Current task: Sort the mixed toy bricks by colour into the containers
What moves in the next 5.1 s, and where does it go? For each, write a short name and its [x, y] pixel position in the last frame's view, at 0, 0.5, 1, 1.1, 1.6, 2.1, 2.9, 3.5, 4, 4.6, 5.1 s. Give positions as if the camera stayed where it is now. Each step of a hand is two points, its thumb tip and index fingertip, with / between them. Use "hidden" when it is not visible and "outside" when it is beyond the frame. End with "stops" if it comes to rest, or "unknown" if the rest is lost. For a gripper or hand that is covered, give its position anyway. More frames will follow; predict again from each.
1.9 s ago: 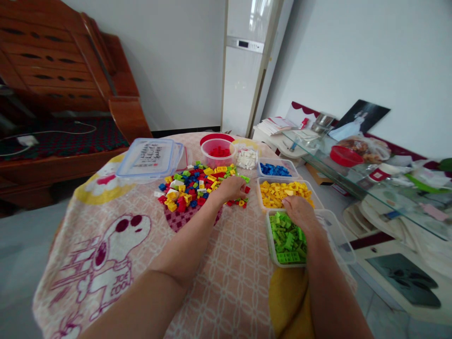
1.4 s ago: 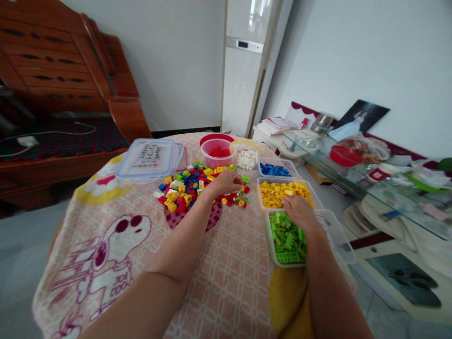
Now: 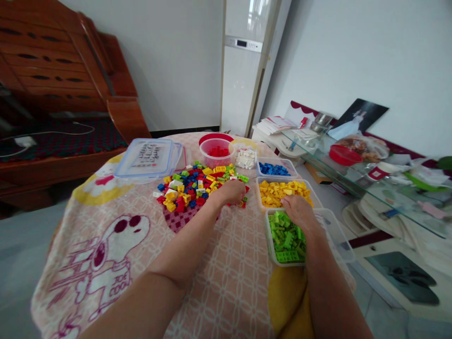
small yellow toy brick: [244, 200] [256, 189] hidden hidden hidden hidden hidden hidden hidden hidden hidden
small yellow toy brick: [223, 200] [223, 200] [223, 200] [223, 200] [230, 196] [237, 191] hidden hidden hidden hidden hidden
left hand: [237, 203]/[240, 203] [254, 192]/[255, 191] [231, 191]/[232, 195] [225, 195]/[225, 197] [222, 200]/[222, 201] [230, 192]/[234, 193] [247, 183]/[251, 176] [232, 187]/[237, 185] [241, 182]/[243, 173] [236, 179]/[236, 173] [237, 174]/[236, 167]

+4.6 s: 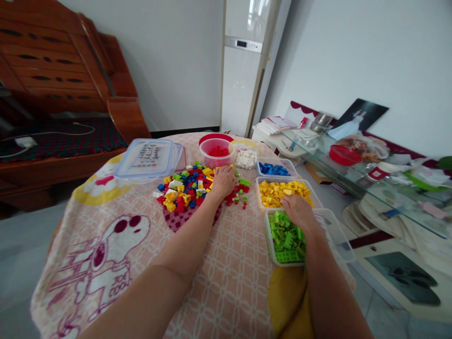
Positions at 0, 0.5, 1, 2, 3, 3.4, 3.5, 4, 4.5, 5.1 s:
left hand: [235, 179]/[235, 173] [237, 174]/[236, 167] [240, 174]/[237, 167] [241, 174]/[239, 173] [239, 179]/[243, 180] [230, 183]/[235, 184] [227, 180]/[233, 180] [218, 176]/[223, 176] [220, 185]/[223, 185] [226, 178]/[228, 179]

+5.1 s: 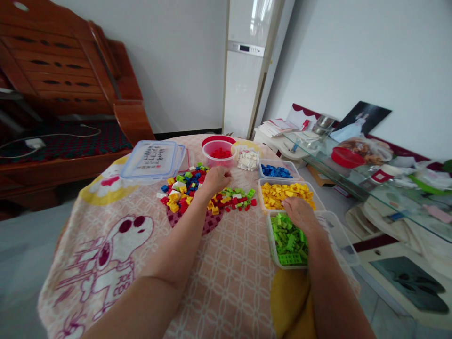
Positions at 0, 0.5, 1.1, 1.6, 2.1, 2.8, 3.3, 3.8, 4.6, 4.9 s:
long green toy brick: [251, 193] [251, 193] [251, 193] [251, 193] [251, 193] [251, 193] [251, 193] [252, 192] [275, 206] hidden
left hand: [229, 180]/[230, 181] [278, 212]/[285, 212] [274, 213]/[275, 212] [270, 211]/[273, 211] [270, 210]/[274, 211] [270, 211]/[275, 211] [249, 191]/[252, 187] [250, 193]/[254, 189] [273, 206]/[277, 204] [252, 192]/[255, 192]
right hand: [284, 202]/[283, 207] [284, 202]/[283, 208] [289, 211]/[284, 216] [296, 223]/[295, 227] [279, 236]/[286, 248] [296, 201]/[292, 201] [290, 204]/[288, 209] stops

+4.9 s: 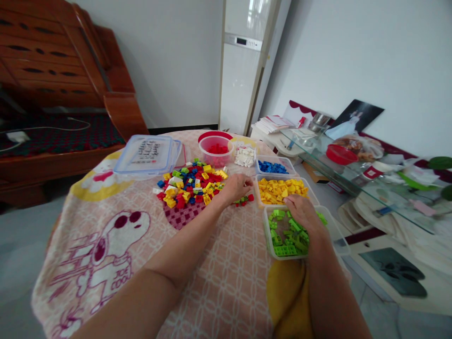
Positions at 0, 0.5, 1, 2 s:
small green toy brick: [244, 199] [247, 195] [276, 206] hidden
left hand: [249, 188]/[252, 187] [246, 194]/[249, 191] [272, 209]/[279, 208] [238, 188]/[239, 188]

